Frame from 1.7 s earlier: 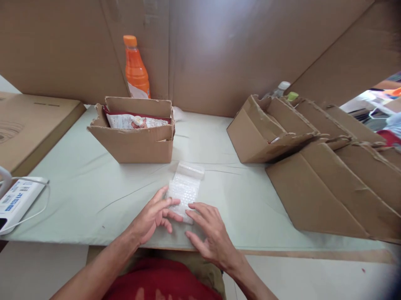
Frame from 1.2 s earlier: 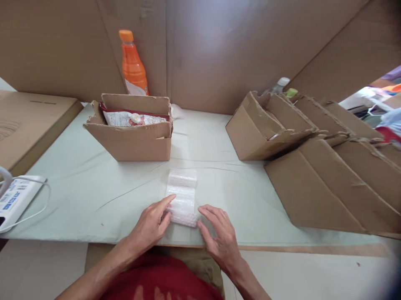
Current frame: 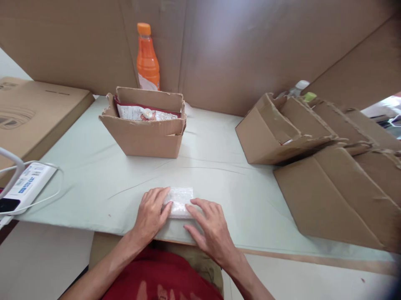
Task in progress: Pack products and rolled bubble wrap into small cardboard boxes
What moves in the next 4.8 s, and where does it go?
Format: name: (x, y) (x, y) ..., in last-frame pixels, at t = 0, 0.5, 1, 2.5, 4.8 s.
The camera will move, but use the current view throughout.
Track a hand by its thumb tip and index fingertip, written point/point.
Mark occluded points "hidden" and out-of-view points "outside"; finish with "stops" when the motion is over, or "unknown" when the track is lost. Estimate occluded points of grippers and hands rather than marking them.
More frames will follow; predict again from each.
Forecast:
small cardboard box with white snack bags: (147, 125) (147, 125) (147, 125) (274, 196) (309, 203)
bubble wrap strip: (180, 203) (179, 216) (200, 106) (262, 188) (275, 183)
left hand: (169, 202)/(171, 190) (174, 216)/(167, 190) (126, 134)/(119, 99) (220, 185)/(223, 167) (276, 184)/(265, 175)
right hand: (188, 219)/(184, 206) (186, 224)/(184, 205) (204, 123)/(202, 123) (273, 229)/(277, 234) (327, 163)/(310, 161)

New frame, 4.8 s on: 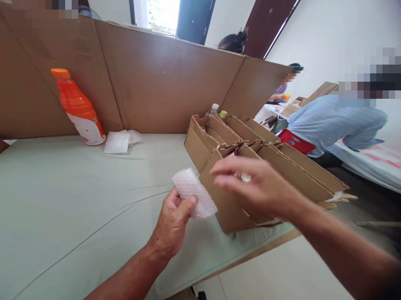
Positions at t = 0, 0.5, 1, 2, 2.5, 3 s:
bubble wrap strip: (195, 193) (162, 192) (146, 183) (120, 125) (114, 132) (114, 132)
left hand: (196, 195)/(195, 185) (163, 193)/(164, 189) (152, 188)/(152, 182) (144, 148)/(127, 130) (146, 180)/(143, 171) (174, 183)/(172, 166)
right hand: (218, 168)/(213, 167) (213, 127)/(214, 137) (212, 136)/(214, 137) (254, 163)/(246, 154) (248, 161)/(252, 164) (276, 135)/(276, 142)

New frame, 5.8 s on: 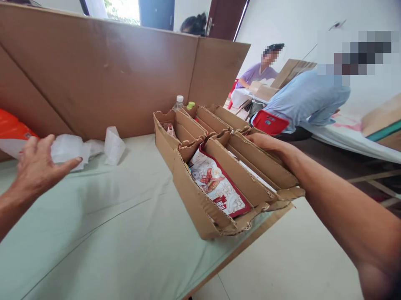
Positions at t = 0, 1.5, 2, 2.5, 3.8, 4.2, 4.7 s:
small cardboard box with white snack bags: (216, 192) (216, 192) (216, 192) (216, 192) (204, 188) (38, 253) (45, 250)
bubble wrap strip: hidden hidden hidden (130, 49) (71, 143) stops
left hand: (82, 157)/(62, 135) (94, 177)/(87, 170) (84, 177)/(85, 175) (74, 177)/(77, 174) (76, 182)/(77, 173) outside outside

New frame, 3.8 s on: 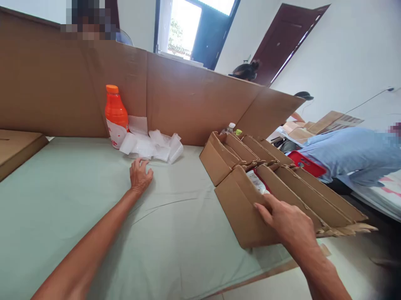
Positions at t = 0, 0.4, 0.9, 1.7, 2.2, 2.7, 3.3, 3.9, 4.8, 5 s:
small cardboard box with white snack bags: (254, 207) (173, 208) (137, 211) (101, 166) (103, 165) (100, 167) stops
bubble wrap strip: (159, 140) (159, 140) (159, 140) (157, 137) (173, 176) (166, 223) (170, 222) (165, 228) (161, 249) (164, 243)
left hand: (149, 169)/(149, 162) (110, 220)/(102, 200) (101, 256)/(92, 238) (94, 194)/(83, 189) (91, 195)/(78, 190) (135, 294)/(145, 247) (155, 250)/(153, 224) (150, 250)/(152, 230) (144, 263)/(142, 240) (142, 260)/(132, 240)
right hand: (257, 200)/(260, 198) (189, 239)/(185, 239) (174, 229)/(171, 215) (165, 151)/(162, 145) (189, 199)/(185, 198) (165, 279)/(141, 274) (173, 265)/(167, 257) (174, 265)/(167, 256) (171, 257)/(163, 250) (175, 238)/(169, 232)

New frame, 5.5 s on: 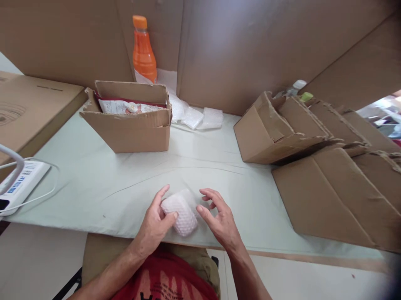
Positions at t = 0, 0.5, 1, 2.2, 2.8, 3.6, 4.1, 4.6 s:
small cardboard box with white snack bags: (130, 119) (130, 119) (130, 114) (143, 121) (167, 143) (91, 107) (33, 70) (66, 84)
bubble wrap strip: (180, 213) (186, 193) (128, 97) (127, 109) (127, 109) hidden hidden hidden
left hand: (177, 210)/(169, 187) (134, 164)/(116, 138) (112, 142)/(99, 124) (118, 137)/(95, 126) (142, 179)/(115, 159) (89, 132)/(39, 116) (52, 95)/outside (103, 128)/(81, 117)
right hand: (196, 208)/(195, 196) (192, 190)/(192, 190) (140, 99)/(145, 103) (161, 82)/(165, 93) (186, 139)/(187, 130) (134, 135)/(136, 119) (134, 139)/(128, 130) (130, 143)/(124, 135)

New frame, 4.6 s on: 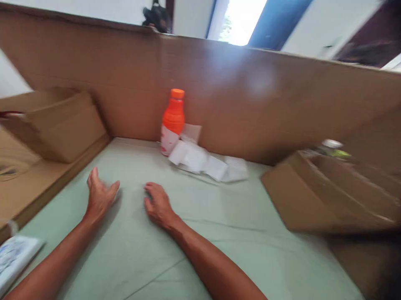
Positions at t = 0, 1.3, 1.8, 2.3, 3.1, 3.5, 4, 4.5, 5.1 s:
small cardboard box with red snack bags: (313, 196) (265, 290) (196, 203) (185, 190) (204, 205) stops
bubble wrap strip: (236, 169) (236, 169) (236, 169) (235, 173) (285, 273) outside outside outside outside
left hand: (119, 181)/(96, 168) outside/(186, 252) (179, 230)/(165, 210) (172, 215)/(158, 205) outside/(201, 281) outside outside/(238, 281) outside outside
right hand: (146, 201)/(140, 191) outside (258, 227)/(231, 218) (242, 184)/(238, 183) outside outside outside outside outside

